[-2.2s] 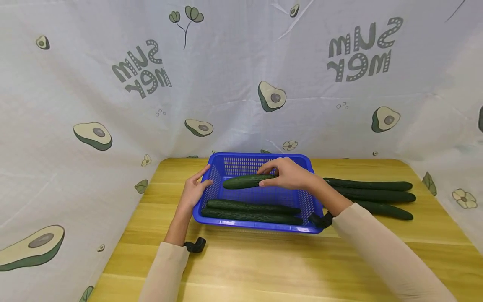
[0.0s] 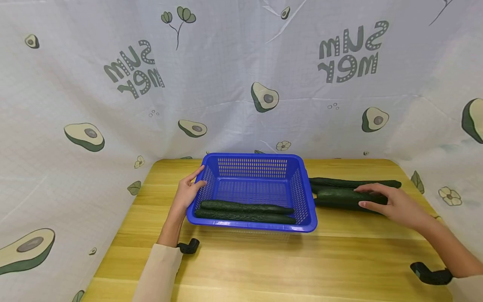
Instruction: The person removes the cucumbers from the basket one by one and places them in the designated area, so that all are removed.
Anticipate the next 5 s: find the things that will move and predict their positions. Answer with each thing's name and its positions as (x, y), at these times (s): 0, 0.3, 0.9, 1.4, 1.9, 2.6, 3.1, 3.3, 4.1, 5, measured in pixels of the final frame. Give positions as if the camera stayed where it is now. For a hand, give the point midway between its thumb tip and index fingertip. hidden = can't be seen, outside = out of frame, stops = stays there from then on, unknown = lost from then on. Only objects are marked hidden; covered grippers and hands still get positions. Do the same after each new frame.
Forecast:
green cucumber with thin stem: (364, 198) (365, 208) (362, 212) stops
right hand: (369, 198) (366, 208) (357, 213) (357, 215) (357, 208) (336, 179) (303, 179) (289, 183) (248, 196) (244, 208)

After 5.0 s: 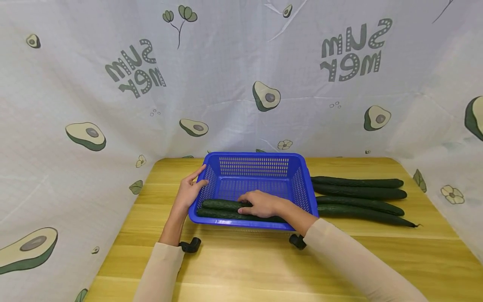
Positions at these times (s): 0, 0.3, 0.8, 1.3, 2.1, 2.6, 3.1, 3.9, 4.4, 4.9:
dark green tapered cucumber: (248, 206) (248, 206) (247, 202) (250, 191) (255, 180) (282, 173) (324, 182) (368, 201) (372, 219) (370, 224)
right hand: (245, 207) (246, 208) (246, 203) (249, 192) (260, 182) (287, 175) (329, 182) (376, 204) (367, 221) (365, 226)

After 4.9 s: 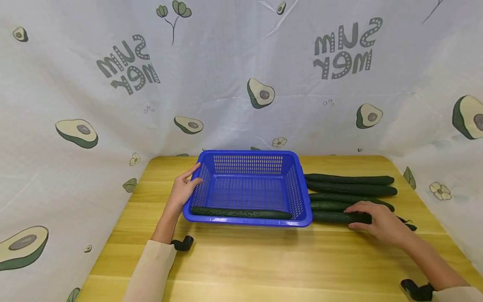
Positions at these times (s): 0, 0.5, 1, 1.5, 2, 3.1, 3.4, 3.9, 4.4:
right hand: (357, 221) (358, 220) (353, 193) (318, 178) (286, 184) (249, 205) (249, 210) (252, 216) (252, 213)

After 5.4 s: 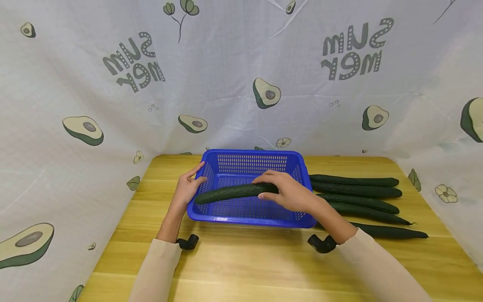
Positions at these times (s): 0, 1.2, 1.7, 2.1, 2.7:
long bumpy green cucumber: (249, 190) (331, 188) (363, 208) (369, 227) (365, 238)
right hand: (264, 191) (349, 192) (384, 213) (394, 232) (384, 242)

